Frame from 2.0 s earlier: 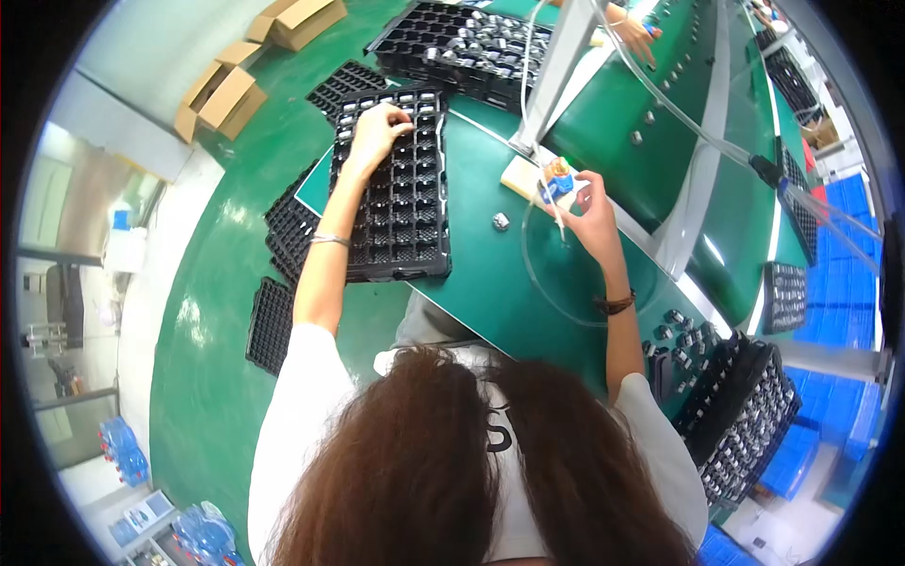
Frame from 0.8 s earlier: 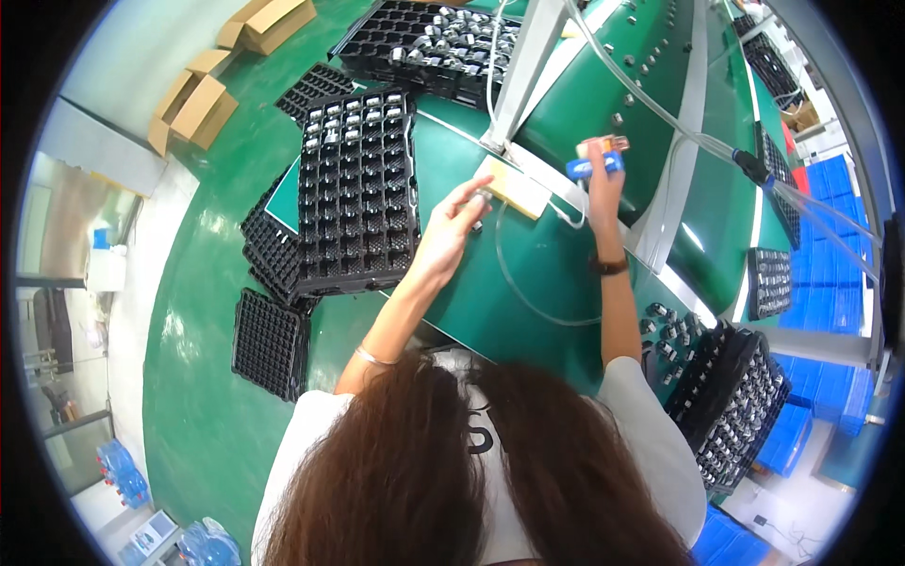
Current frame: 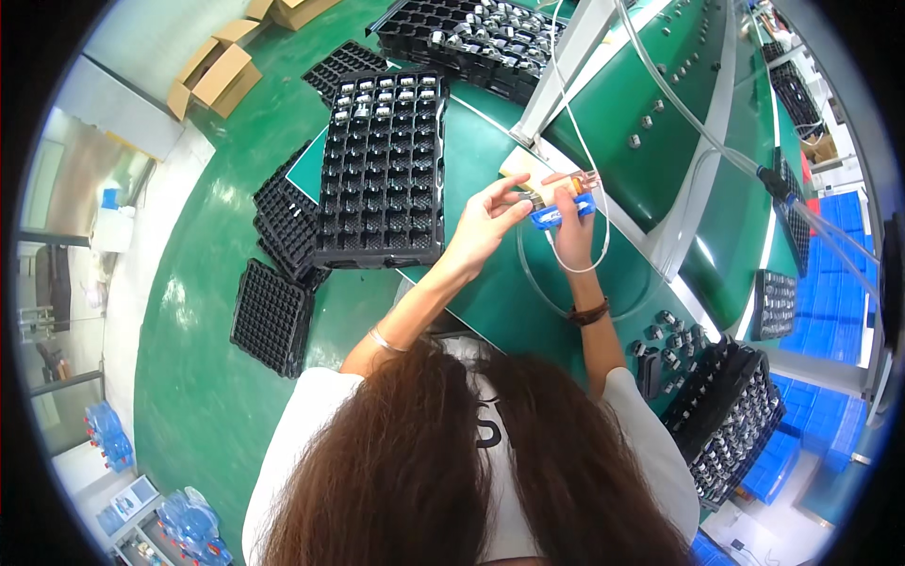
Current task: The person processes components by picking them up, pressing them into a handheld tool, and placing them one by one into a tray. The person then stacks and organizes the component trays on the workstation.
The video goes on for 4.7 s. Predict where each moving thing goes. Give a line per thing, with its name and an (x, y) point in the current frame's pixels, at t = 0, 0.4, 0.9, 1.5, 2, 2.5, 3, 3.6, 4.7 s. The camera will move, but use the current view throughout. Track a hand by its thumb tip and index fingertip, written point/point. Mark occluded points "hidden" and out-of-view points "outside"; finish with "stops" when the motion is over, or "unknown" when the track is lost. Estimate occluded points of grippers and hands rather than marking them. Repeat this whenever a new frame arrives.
blue and orange handheld tool with cable: (564, 202) (569, 186) (564, 175) (557, 174) (646, 148) (574, 198) (572, 212) (561, 174) (553, 174)
small silver and black component: (534, 202) (540, 189) hidden hidden (645, 126) (643, 139) stops
small silver and black component: hidden hidden (381, 109) (420, 128) (501, 202) (539, 200) (540, 211) hidden hidden
left hand: (528, 204)/(524, 176) (513, 189)/(503, 156) (387, 111)/(384, 101) (405, 119)/(420, 122) (493, 193)/(503, 185) (536, 208)/(531, 182) (529, 211)/(527, 187) (413, 138)/(411, 122) (353, 107)/(349, 98)
right hand: (559, 189)/(550, 181) (555, 179)/(553, 176) (542, 183)/(567, 163) (535, 177)/(560, 159) (633, 141)/(648, 140) (573, 183)/(563, 179) (573, 196)/(560, 191) (543, 169)/(554, 164) (533, 196)/(568, 163)

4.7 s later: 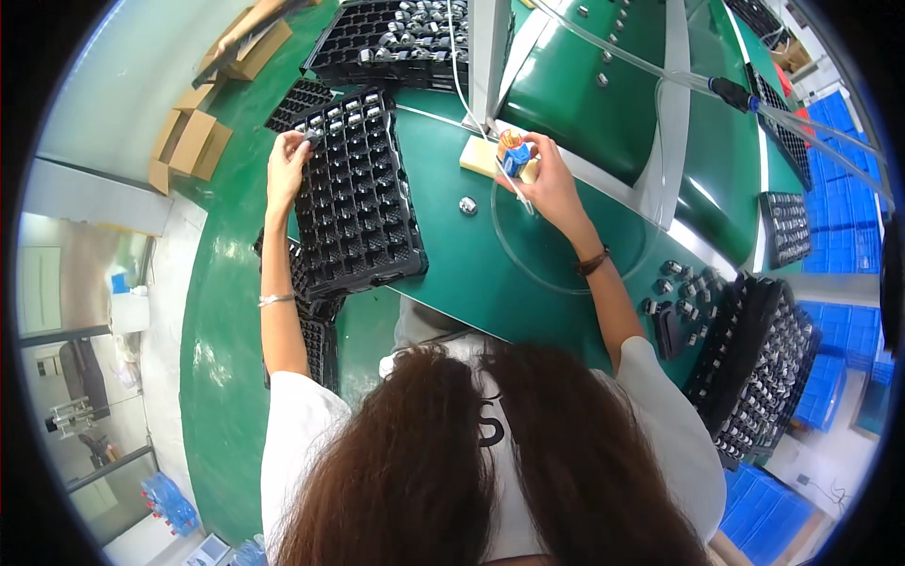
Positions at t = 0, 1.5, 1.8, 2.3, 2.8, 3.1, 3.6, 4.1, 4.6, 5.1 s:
blue and orange handheld tool with cable: (515, 153) (511, 151) (511, 151) (511, 151) (511, 151) (511, 151) (589, 105) (617, 97) (524, 174) (507, 198)
small silver and black component: (308, 139) hidden hidden hidden hidden (320, 189) (451, 206) (479, 198) (490, 185) (478, 204)
left hand: (310, 145)/(303, 138) (166, 527)/(72, 411) (200, 519)/(83, 378) (171, 488)/(64, 348) (207, 507)/(75, 325) (315, 204)/(295, 137) (443, 215)/(438, 198) (471, 206)/(475, 194) (486, 195)/(488, 180) (485, 213)/(485, 197)
right hand: (500, 180)/(526, 138) (583, 451)/(630, 450) unknown

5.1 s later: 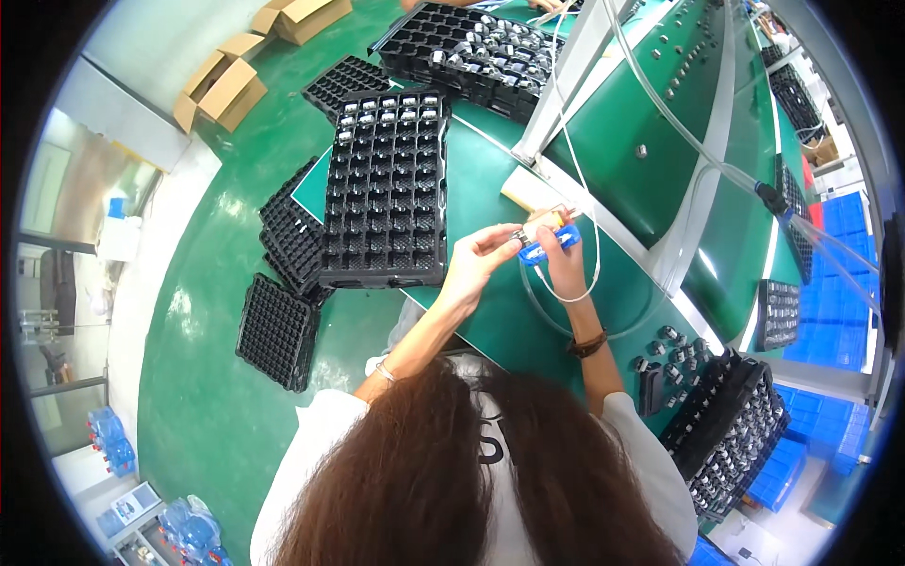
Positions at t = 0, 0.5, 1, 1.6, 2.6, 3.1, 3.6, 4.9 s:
blue and orange handheld tool with cable: (549, 238) (561, 196) (557, 188) (648, 162) (563, 234) (565, 191) (554, 189) (566, 217)
small silver and black component: (520, 236) hidden hidden (653, 140) (651, 150) stops
small silver and black component: hidden (345, 138) (341, 120) (460, 211) (535, 232) hidden hidden (643, 156)
small silver and black component: hidden hidden hidden hidden hidden hidden (412, 103) (537, 216)
left hand: (517, 245)/(519, 229) (350, 146)/(342, 130) (335, 123)/(332, 124) (449, 203)/(456, 185) (530, 238)/(531, 223) (408, 124)/(400, 108) (424, 101)/(422, 98) (531, 221)/(532, 208)
right hand: (538, 229)/(532, 228) (545, 192)/(558, 191) (544, 219)/(577, 190) (633, 154)/(645, 156) (551, 224)/(547, 217) (545, 186)/(557, 186) (566, 230)/(589, 205) (570, 199)/(553, 197)

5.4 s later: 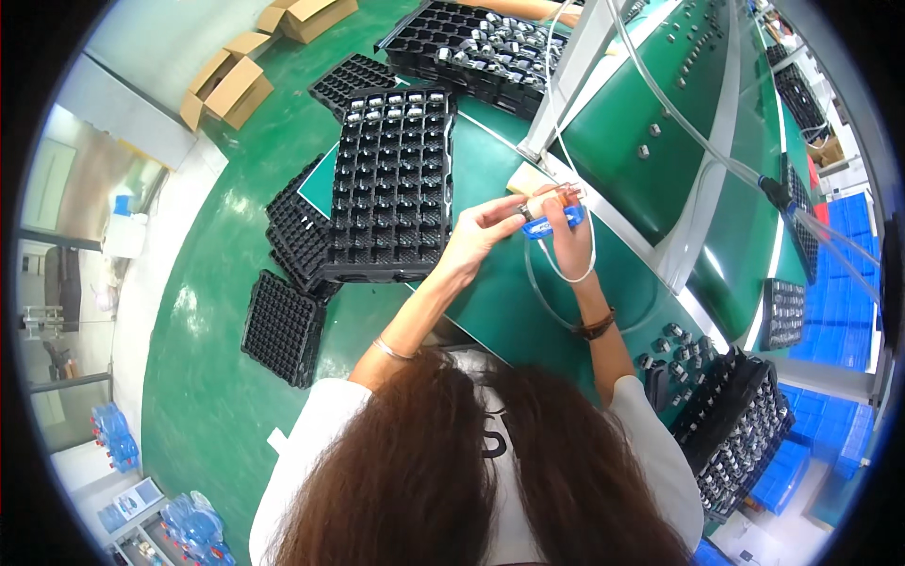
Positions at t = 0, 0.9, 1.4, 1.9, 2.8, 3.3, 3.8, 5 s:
blue and orange handheld tool with cable: (553, 214) (560, 186) (654, 161) (583, 199) (563, 188) (554, 188) (637, 159) (582, 206)
small silver and black component: (526, 214) (626, 157) (654, 142) (662, 128) stops
small silver and black component: hidden (444, 113) (493, 197) (539, 200) hidden hidden hidden (553, 199)
small silver and black component: hidden hidden hidden hidden (377, 113) (393, 90) (490, 196) (517, 213)
left hand: (522, 219)/(524, 201) (428, 103)/(434, 107) (478, 190)/(489, 187) (532, 203)/(536, 196) (388, 115)/(383, 105) (386, 89)/(392, 91) (475, 180)/(493, 183) (537, 208)/(539, 204)
right hand: (549, 198)/(540, 193) (540, 198)/(569, 173) (639, 153)/(653, 153) (586, 182)/(575, 177) (545, 195)/(567, 182) (561, 225)/(585, 200) (618, 151)/(629, 151) (560, 203)/(570, 186)

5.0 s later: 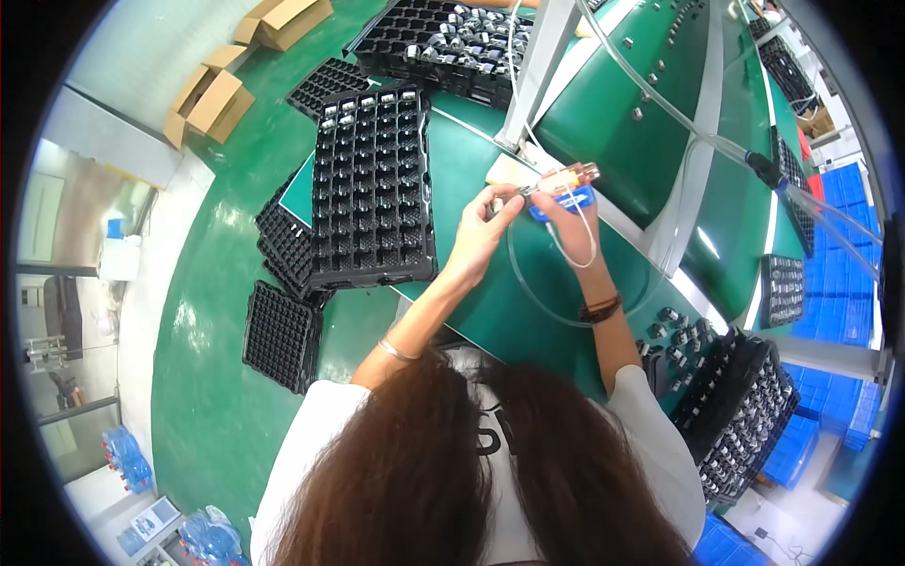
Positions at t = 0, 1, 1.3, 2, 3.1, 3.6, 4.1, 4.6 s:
blue and orange handheld tool with cable: (563, 194) (562, 204) (554, 207) (545, 178) (643, 139) (546, 216) (550, 174) (541, 177)
small silver and black component: (527, 191) (529, 214) (523, 216) hidden (624, 136) (637, 109) stops
small silver and black component: (496, 207) (486, 223) (486, 226) (455, 225) (476, 217) (507, 224) hidden hidden
left hand: (516, 200)/(519, 195) (520, 214)/(524, 212) (520, 216)/(523, 212) (452, 203)/(469, 193) (464, 218)/(472, 207) (512, 222)/(517, 209) (380, 145)/(373, 129) (349, 124)/(347, 119)
right hand: (540, 193)/(549, 175) (558, 188)/(549, 180) (546, 195)/(540, 190) (524, 178)/(539, 169) (633, 128)/(646, 128) (542, 203)/(528, 199) (534, 170)/(543, 166) (532, 207)/(563, 177)

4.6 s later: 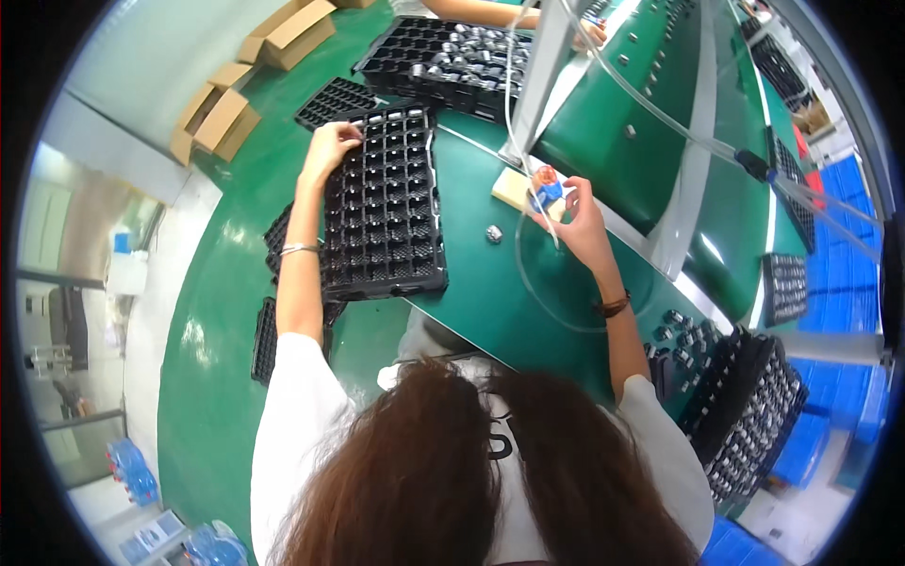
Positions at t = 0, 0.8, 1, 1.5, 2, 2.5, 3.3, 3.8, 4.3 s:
blue and orange handheld tool with cable: (546, 188) (637, 147) (643, 148) (575, 202) (562, 224) (562, 228) (559, 230) (560, 230) (567, 212)
small silver and black component: hidden (657, 122) (619, 144) stops
small silver and black component: (352, 136) (409, 182) (448, 198) (524, 221) (534, 235) (534, 241) (533, 242) (536, 235) (538, 219)
left hand: (359, 141)/(357, 135) (393, 171)/(405, 163) (436, 184)/(454, 177) (526, 230)/(515, 185) (530, 249)/(532, 205) (529, 254)/(534, 210) (529, 252)/(530, 207) (529, 240)/(525, 210) (519, 223)/(510, 199)
right hand: (538, 217)/(567, 187) (622, 141)/(633, 139) (627, 141)/(640, 139) (570, 192)/(562, 185) (554, 216)/(547, 210) (547, 222)/(545, 222) (548, 224)/(540, 223) (552, 219)/(544, 214) (559, 203)/(555, 194)

